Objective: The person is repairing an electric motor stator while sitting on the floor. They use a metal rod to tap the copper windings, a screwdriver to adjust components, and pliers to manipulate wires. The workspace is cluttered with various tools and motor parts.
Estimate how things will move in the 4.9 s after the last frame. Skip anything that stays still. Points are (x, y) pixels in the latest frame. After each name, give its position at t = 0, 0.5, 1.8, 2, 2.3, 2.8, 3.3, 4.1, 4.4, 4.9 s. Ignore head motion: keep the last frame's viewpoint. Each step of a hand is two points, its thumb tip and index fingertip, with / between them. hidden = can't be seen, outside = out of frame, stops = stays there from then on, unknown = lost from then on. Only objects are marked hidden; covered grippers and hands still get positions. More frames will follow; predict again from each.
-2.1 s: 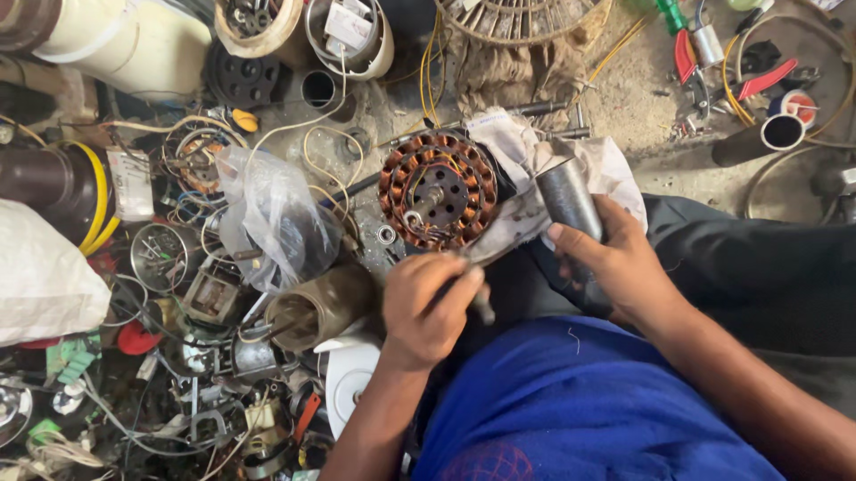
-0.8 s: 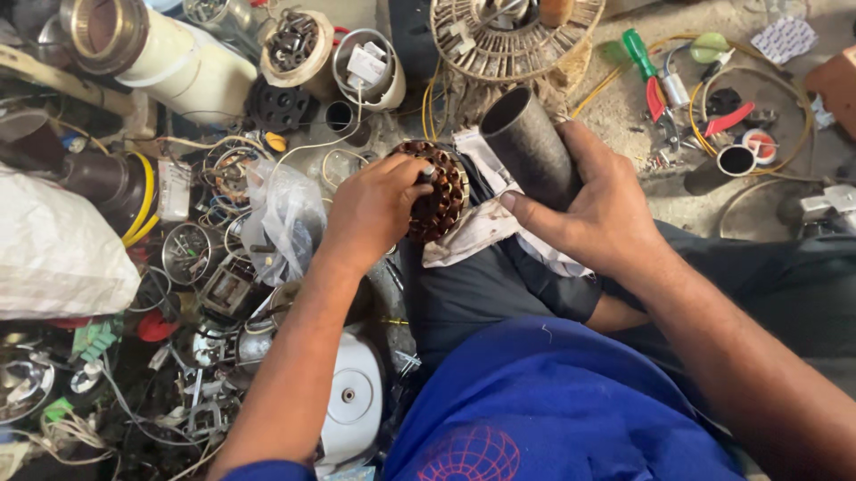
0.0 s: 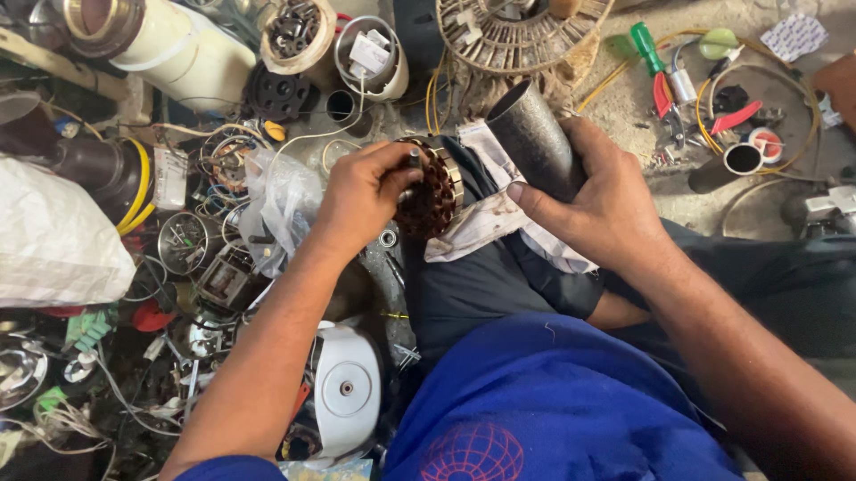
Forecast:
copper-wound motor stator with shaft: (427, 191) (431, 188) (434, 182) (464, 183) (495, 179) (468, 127) (371, 77) (527, 33) (543, 13) (546, 24)
thick steel pipe: (535, 139) (546, 135) (633, 182) (631, 182) (671, 152) stops
orange oil bottle with red nozzle: (564, 5) (564, 5) (564, 5) (564, 5) (564, 5) (564, 5) (564, 5) outside (668, 25) (643, 81)
stained white rag: (498, 211) (498, 211) (498, 211) (498, 211) (498, 211) (546, 206) (519, 182) stops
left hand: (415, 174)/(417, 147) (427, 169)/(434, 148) (422, 183)/(415, 166) (448, 186)/(439, 170) (487, 171)/(482, 155) (454, 110)/(441, 92) (363, 30)/(335, 7) (524, 4)/outside outside outside
right hand: (518, 194)/(553, 140) (459, 171)/(484, 112) (610, 192)/(655, 179) (618, 183)/(652, 156) (583, 179)/(562, 176) (613, 254)/(612, 229) (727, 130)/(745, 90) outside (636, 43)/(676, 23) (632, 103)/(666, 62)

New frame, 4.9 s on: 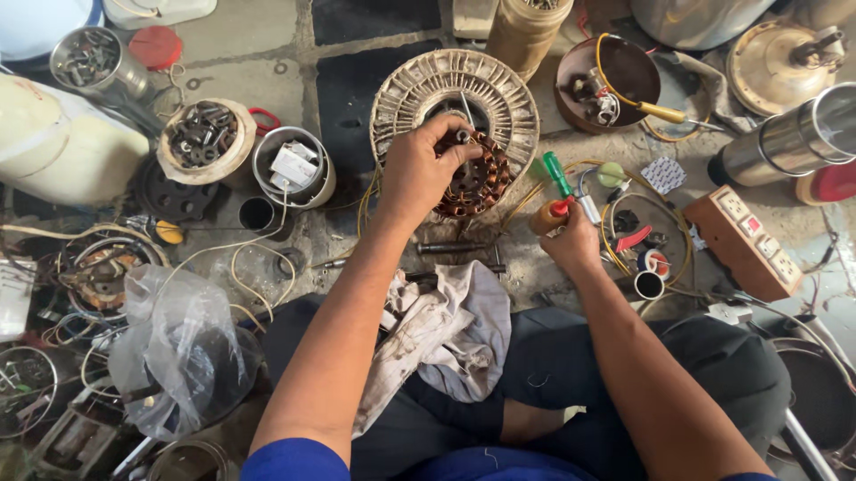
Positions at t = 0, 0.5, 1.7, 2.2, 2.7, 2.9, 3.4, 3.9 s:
copper-wound motor stator with shaft: (469, 174) (463, 170) (463, 170) (463, 170) (463, 170) (471, 192) (453, 162) (464, 159)
long thin black wire: hidden hidden hidden hidden (377, 311) (347, 250) (291, 140) hidden
left hand: (479, 151)/(468, 131) (411, 186)/(403, 173) (182, 159)/(202, 165) (301, 244)/(285, 237) outside (378, 203)/(336, 177) (472, 199)/(418, 179) (468, 171)/(411, 136)
right hand: (540, 227)/(564, 195) (518, 211)/(525, 182) (510, 293)/(512, 270) (508, 297)/(501, 274) (407, 347)/(403, 362) (514, 157)/(506, 165) (498, 108)/(495, 100) (506, 120)/(498, 115)

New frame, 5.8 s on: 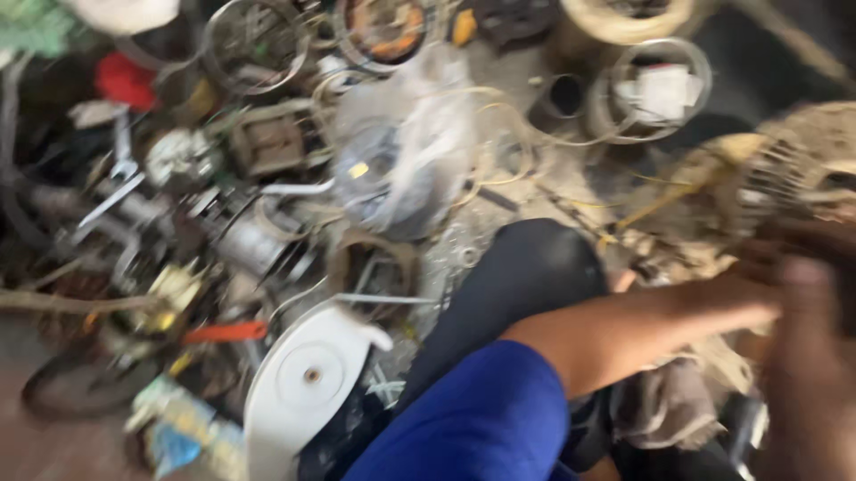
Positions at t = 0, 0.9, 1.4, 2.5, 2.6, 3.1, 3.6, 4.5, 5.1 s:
copper-wound motor stator with shaft: hidden (837, 270) (837, 270) (824, 268) outside (825, 258) (812, 263) stops
long thin black wire: hidden (646, 279) (669, 259) hidden hidden (670, 216) (648, 208) (654, 199) (653, 195)
left hand: outside (786, 355)/(851, 343) (809, 341)/(792, 327) (828, 234)/outside outside (828, 314)/(828, 307) (750, 324)/(771, 202) (747, 315)/(772, 199) (747, 312)/(778, 198)
right hand: (798, 259)/(779, 233) (850, 346)/(812, 325) (758, 354)/(757, 337) outside outside outside outside outside outside

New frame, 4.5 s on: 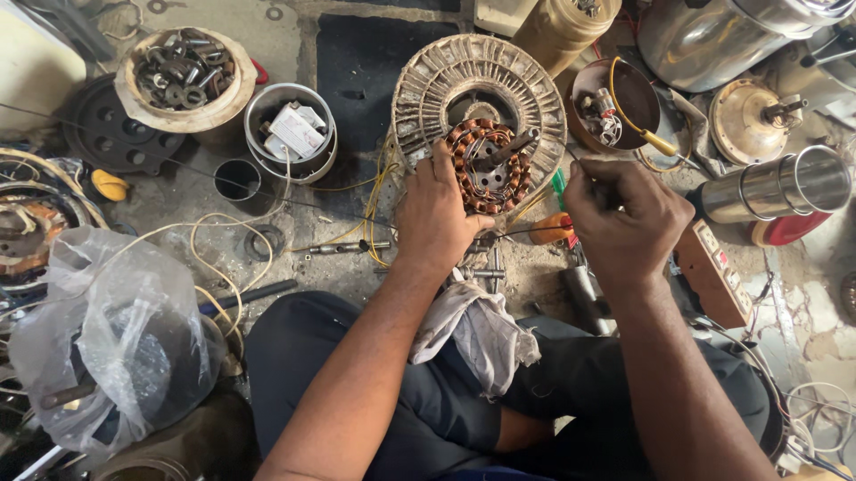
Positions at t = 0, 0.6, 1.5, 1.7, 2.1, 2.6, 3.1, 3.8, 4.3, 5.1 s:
long thin black wire: (341, 214) (334, 214) (332, 217) (327, 216) (325, 215) (322, 213) (321, 209) (336, 160) (329, 110) (341, 118)
left hand: (497, 225)/(435, 140) (495, 223)/(437, 138) (494, 220)/(440, 133) (492, 219)/(440, 131) (494, 220)/(439, 131) (489, 218)/(440, 130) (488, 218)/(438, 130) (521, 202)/(442, 160) (514, 203)/(441, 147) (512, 199)/(442, 138)
right hand: (579, 169)/(589, 167) (562, 187)/(574, 191) (545, 143)/(555, 139) (538, 142)/(551, 137) (536, 152)/(550, 148) (530, 136)/(555, 131) (528, 167)/(535, 157) (532, 125)/(537, 117) (540, 120)/(550, 116) (563, 123)/(568, 115)

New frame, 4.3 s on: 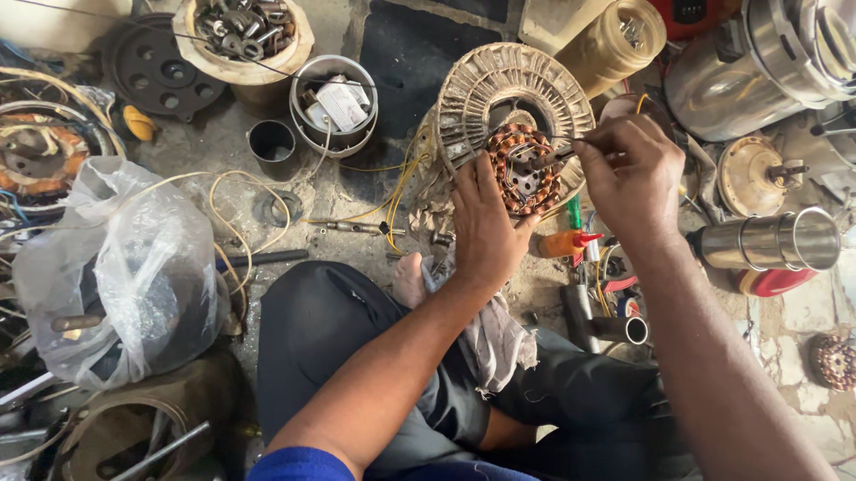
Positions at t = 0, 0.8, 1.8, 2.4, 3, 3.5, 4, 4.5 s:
long thin black wire: (381, 94) (389, 104) (420, 86) (413, 82) (408, 114) (412, 76) (437, 111) (429, 120)
left hand: (538, 216)/(481, 150) (537, 212)/(483, 141) (529, 185)/(509, 165) (521, 177)/(510, 173) (521, 178)/(496, 148) (521, 182)/(492, 147) (514, 181)/(487, 153) (511, 183)/(495, 162)
right hand: (583, 141)/(593, 139) (602, 148)/(609, 141) (587, 142)/(603, 132) (591, 141)/(605, 134) (564, 162)/(584, 152) (576, 155)/(586, 152) (579, 156)/(592, 154) (511, 210)/(512, 182)

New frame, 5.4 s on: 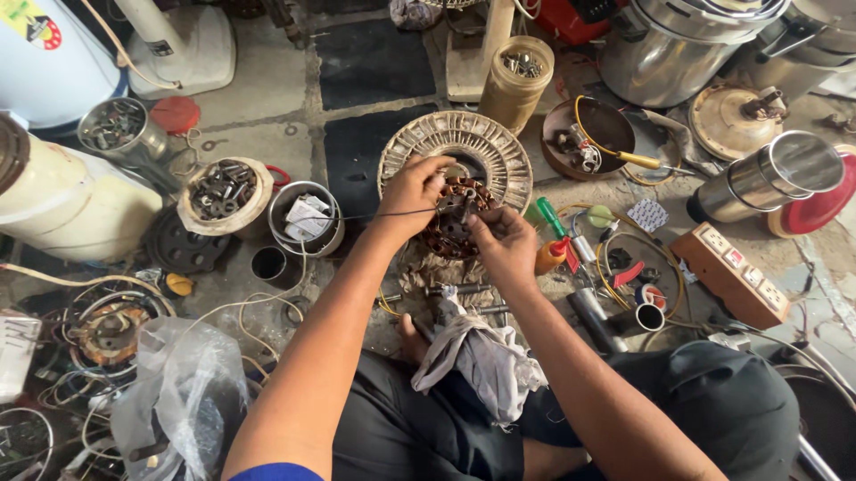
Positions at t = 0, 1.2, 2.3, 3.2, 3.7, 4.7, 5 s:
long thin black wire: (368, 216) hidden (348, 229) stops
left hand: (445, 175)/(454, 156) (473, 200)/(464, 206) (474, 233)/(477, 216) (474, 236)/(464, 227) (478, 246)/(470, 235) (482, 237)/(483, 226) (480, 232)/(481, 224)
right hand: (471, 216)/(476, 220) (463, 202)/(471, 202) (491, 229)/(488, 225) (488, 238)/(492, 231) (490, 241)/(489, 233) (510, 229)/(510, 216) (496, 239)/(509, 222)

